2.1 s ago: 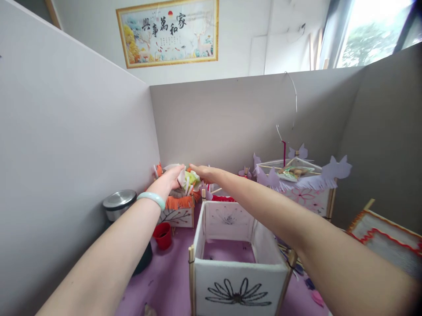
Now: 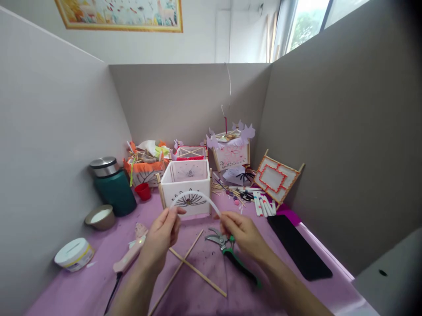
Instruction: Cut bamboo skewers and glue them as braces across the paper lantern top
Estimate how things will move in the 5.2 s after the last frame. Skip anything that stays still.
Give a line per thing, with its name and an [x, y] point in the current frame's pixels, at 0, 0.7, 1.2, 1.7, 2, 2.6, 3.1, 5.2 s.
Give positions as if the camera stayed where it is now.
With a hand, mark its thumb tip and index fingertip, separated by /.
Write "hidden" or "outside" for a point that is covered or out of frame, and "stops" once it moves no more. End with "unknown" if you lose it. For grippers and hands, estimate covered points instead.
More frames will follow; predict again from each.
translucent hot glue stick: [194, 193] [202, 193] [181, 191] [209, 198] [210, 198] [189, 200] [180, 209] hidden
green-handled pruning shears: [229, 251] [229, 251] [229, 251] [229, 251] [229, 251] [228, 243] [236, 236] [230, 231]
left hand: [180, 207]/[186, 212] [199, 205]/[204, 201] [199, 212]/[202, 205] [219, 223]/[217, 230] [222, 225]/[220, 233] [199, 216]/[196, 230] [188, 226]/[186, 240] unknown
right hand: [221, 214]/[216, 222] [199, 226]/[202, 239] [209, 213]/[209, 222] [207, 202]/[196, 204] [207, 200]/[198, 209] [229, 261]/[225, 227] [245, 257]/[235, 229] [246, 214]/[243, 210]

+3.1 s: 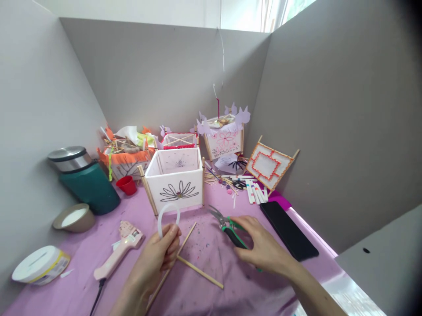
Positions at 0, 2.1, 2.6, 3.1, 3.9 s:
translucent hot glue stick: [169, 205] hidden [182, 210] [183, 210] [189, 216]
black-handled scissors: [236, 183] [238, 192] [242, 202] [204, 246] [202, 234]
right hand: [240, 249]/[229, 220] [240, 204]/[237, 199] [241, 210]/[234, 199] [222, 260]/[197, 254] [213, 236]/[197, 249]

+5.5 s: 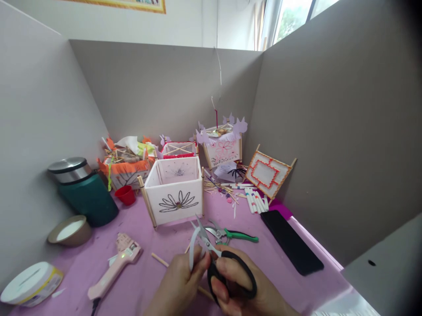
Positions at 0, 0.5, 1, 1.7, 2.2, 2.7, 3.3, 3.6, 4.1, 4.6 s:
translucent hot glue stick: [196, 233] [192, 253] [204, 239] [194, 255] [178, 229] [189, 220] [211, 215] [209, 216] [207, 219] [211, 213]
short translucent glue stick piece: hidden hidden hidden hidden [185, 227] [201, 222] [214, 216] [211, 218] [208, 221] [213, 215]
black-handled scissors: [218, 257] [221, 261] [224, 266] [231, 278] [237, 216] [229, 201] [236, 200] stops
left hand: [207, 256]/[209, 272] [194, 250]/[189, 265] [216, 264]/[221, 284] [197, 253]/[190, 269] [190, 238]/[186, 242] [197, 226]/[202, 238] [211, 219]/[211, 230] [213, 222]/[210, 231] [206, 215]/[215, 222] [212, 219]/[215, 225]

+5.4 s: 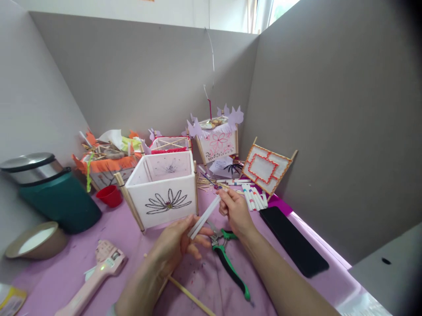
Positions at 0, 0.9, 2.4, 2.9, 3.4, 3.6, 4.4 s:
translucent hot glue stick: [204, 217] [209, 216] [213, 227] [211, 219] [205, 217] [205, 219] [209, 206]
short translucent glue stick piece: [206, 219] [211, 218] [215, 228] [213, 220] [207, 218] [207, 220] [213, 205]
left hand: [198, 216]/[207, 225] [208, 230]/[211, 234] [220, 250]/[216, 260] [216, 241]/[216, 245] [209, 225]/[213, 232] [206, 223]/[208, 234] [203, 224]/[204, 238]
right hand: [219, 190]/[218, 194] [219, 194]/[220, 198] [216, 202]/[212, 206] [220, 193]/[218, 197] [212, 198]/[208, 204] [208, 202]/[204, 211] [202, 209]/[202, 217]

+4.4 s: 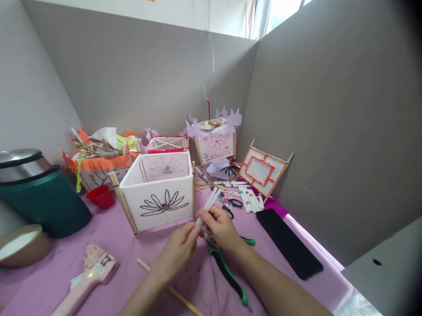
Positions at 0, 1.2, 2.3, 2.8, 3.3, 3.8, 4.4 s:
translucent hot glue stick: [207, 207] [205, 204] [184, 216] [177, 223] [184, 215] stops
short translucent glue stick piece: [211, 206] [208, 204] [189, 219] hidden hidden hidden hidden
left hand: [201, 226]/[202, 241] [203, 224]/[205, 235] [186, 216]/[187, 217] [175, 209]/[177, 213] [176, 209]/[178, 208] [164, 206]/[165, 207] [166, 207]/[165, 212]
right hand: [201, 211]/[200, 219] [199, 213]/[204, 222] [192, 233]/[195, 239] [231, 191]/[234, 192] [195, 225]/[192, 230] [194, 225]/[189, 236] [197, 219]/[193, 222]

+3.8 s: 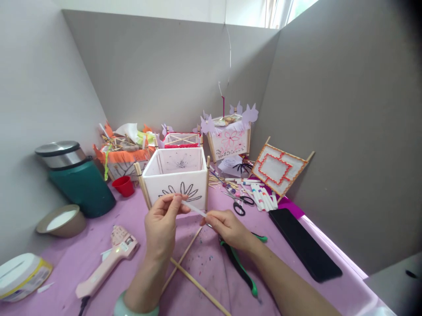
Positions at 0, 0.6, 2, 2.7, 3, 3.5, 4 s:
translucent hot glue stick: [195, 209] [197, 208] [191, 226] [187, 232] [187, 233] [212, 233] [260, 248]
pink hot glue gun: [118, 251] [118, 251] [144, 250] [139, 243] [141, 239] [157, 234] [199, 232]
left hand: [181, 196]/[182, 197] [183, 198]/[181, 202] [140, 272]/[137, 278] [142, 265]/[131, 267] [145, 262]/[128, 262] [161, 258]/[150, 255] [201, 256]/[193, 247]
right hand: [207, 216]/[202, 226] [211, 211]/[206, 213] [214, 219]/[211, 220] [211, 237]/[205, 235] [207, 240]/[194, 234] [213, 243]/[208, 221] [206, 252]/[196, 244]

